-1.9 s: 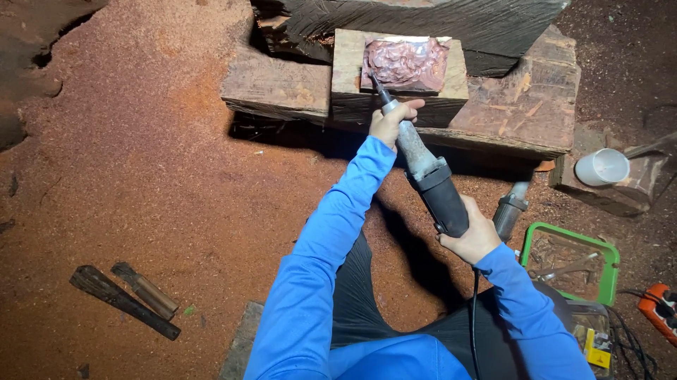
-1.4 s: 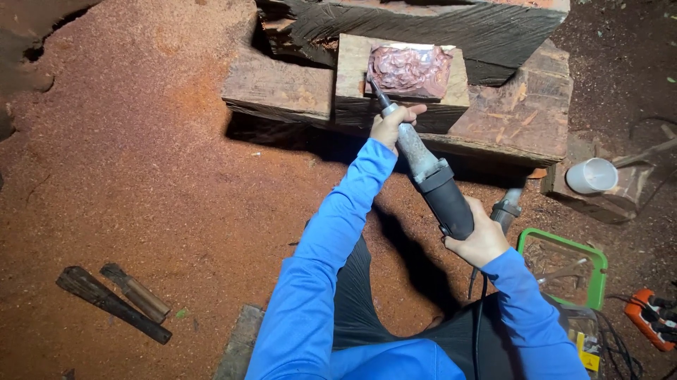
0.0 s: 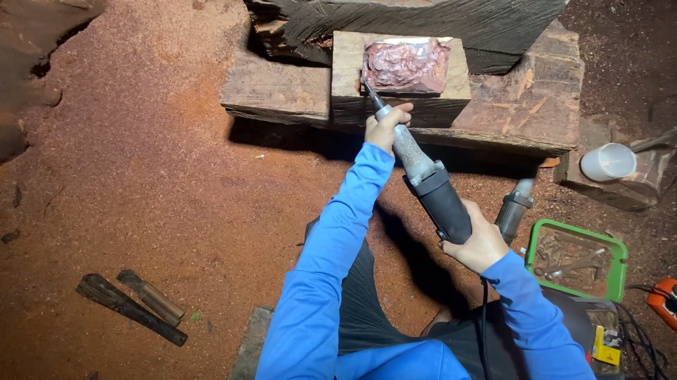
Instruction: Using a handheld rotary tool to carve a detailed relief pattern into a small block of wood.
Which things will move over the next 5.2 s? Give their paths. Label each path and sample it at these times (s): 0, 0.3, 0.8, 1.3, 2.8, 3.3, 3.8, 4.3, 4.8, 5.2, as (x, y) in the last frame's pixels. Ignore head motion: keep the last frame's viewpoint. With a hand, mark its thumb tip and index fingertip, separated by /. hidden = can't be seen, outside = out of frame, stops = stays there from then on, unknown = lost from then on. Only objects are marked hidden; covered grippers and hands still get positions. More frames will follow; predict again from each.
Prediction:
black and silver corded rotary grinder: (429, 184) (426, 181) (432, 184) (426, 178) (439, 202) (436, 193) (428, 191) stops
left hand: (411, 110)/(406, 108) (411, 104)/(405, 105) (417, 109)/(414, 98) (412, 100)/(409, 101) (427, 136)/(428, 130) (411, 129)/(410, 124) (396, 113)/(413, 115) (399, 124)/(404, 113) (403, 124)/(409, 115) (404, 125)/(410, 115)

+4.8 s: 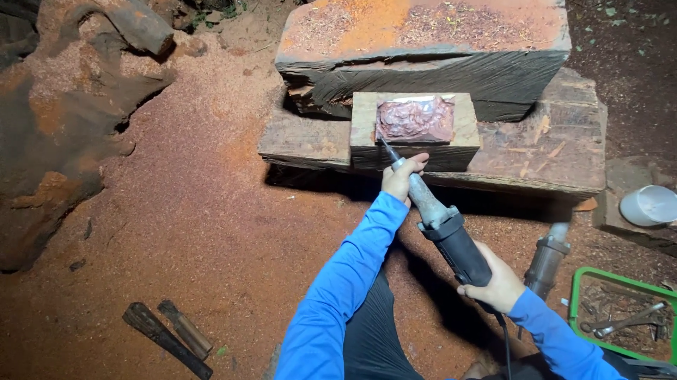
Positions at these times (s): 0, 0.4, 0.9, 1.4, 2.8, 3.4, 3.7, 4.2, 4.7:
right hand: (465, 293)/(464, 240) (462, 294)/(463, 244) (460, 294)/(463, 245) (457, 294)/(462, 244) (451, 282)/(462, 231) (452, 282)/(464, 232) stops

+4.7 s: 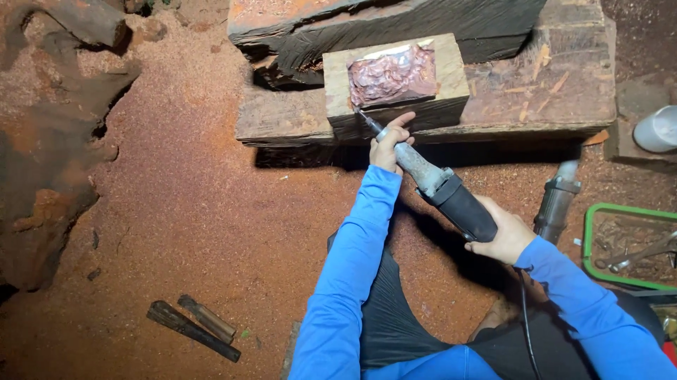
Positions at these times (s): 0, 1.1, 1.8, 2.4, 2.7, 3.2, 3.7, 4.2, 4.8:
black and silver corded rotary grinder: (444, 191) (440, 196) (452, 192) (470, 187) (469, 185) (469, 184) (473, 185) (467, 179) (461, 179)
left hand: (406, 131)/(408, 121) (415, 133)/(416, 125) (417, 111)/(420, 120) (437, 124)/(435, 112) (426, 129)/(431, 130) (423, 128)/(426, 133) (428, 130)/(431, 133) (420, 126)/(426, 123) (415, 125)/(415, 127)

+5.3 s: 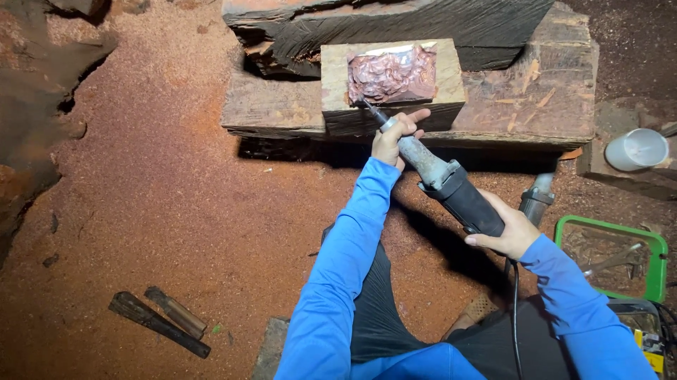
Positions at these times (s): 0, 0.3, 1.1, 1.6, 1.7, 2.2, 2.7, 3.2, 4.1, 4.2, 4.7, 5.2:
black and silver corded rotary grinder: (446, 184) (453, 188) (452, 184) (452, 182) (451, 182) (443, 184) (427, 197) (436, 201) (425, 201) stops
left hand: (414, 126)/(412, 129) (418, 132)/(421, 129) (419, 131)/(429, 111) (418, 128)/(423, 129) (419, 127)/(423, 129) (414, 122)/(420, 122) (417, 124)/(420, 109) (436, 127)/(432, 116) (402, 139)/(406, 138) stops
right hand: (462, 243)/(469, 189) (466, 247)/(473, 188) (467, 240)/(474, 184) (468, 236)/(473, 182) (469, 235)/(473, 182) (457, 243)/(466, 190) (426, 260)/(445, 212) (432, 264)/(446, 221) (435, 260)/(448, 207) (439, 259)/(450, 207) (439, 254)/(450, 204) (436, 254)/(448, 205)

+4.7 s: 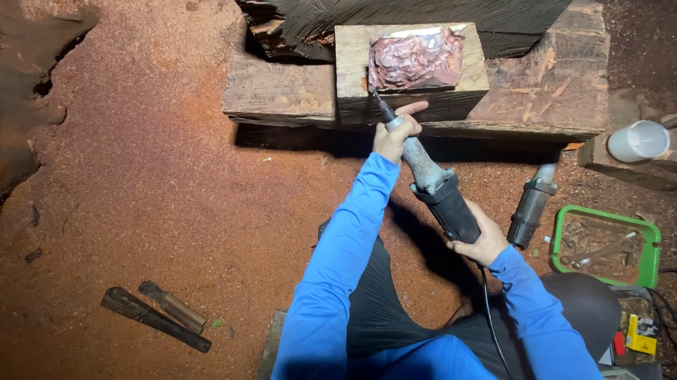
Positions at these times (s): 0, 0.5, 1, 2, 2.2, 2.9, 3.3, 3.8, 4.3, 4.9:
black and silver corded rotary grinder: (437, 191) (436, 191) (437, 194) (431, 179) (431, 178) (426, 179) (421, 183) (426, 185) stops
left hand: (420, 128)/(424, 122) (418, 128)/(422, 126) (437, 121)/(435, 109) (411, 106)/(426, 104) (409, 107)/(420, 105) (412, 102)/(422, 100) (410, 105)/(425, 98) (420, 104)/(427, 97) (413, 112)/(423, 98) (412, 114)/(418, 101)
right hand: (444, 247)/(454, 196) (441, 246)/(453, 197) (432, 253)/(445, 203) (440, 253)/(448, 206) (439, 252)/(449, 206) (431, 257)/(441, 213) (428, 258)/(434, 216) (431, 260)/(435, 216) (438, 260)/(438, 218) (444, 257)/(443, 213)

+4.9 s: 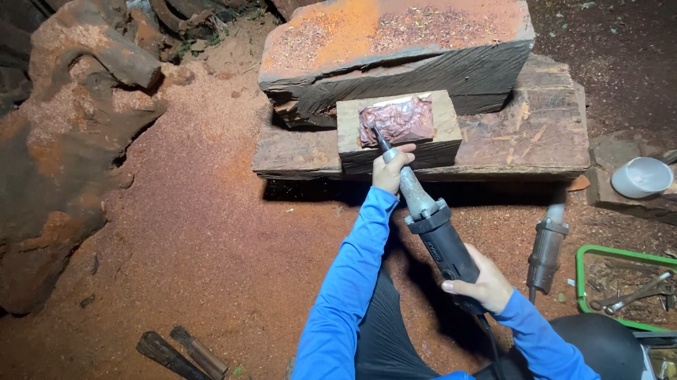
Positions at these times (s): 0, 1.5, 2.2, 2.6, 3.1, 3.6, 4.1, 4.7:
right hand: (447, 289)/(446, 246) (438, 286)/(444, 242) (438, 286)/(445, 242) (434, 284)/(439, 244) (439, 285)/(443, 244) (437, 282)/(442, 240) (438, 280)/(441, 241) (428, 282)/(437, 240)

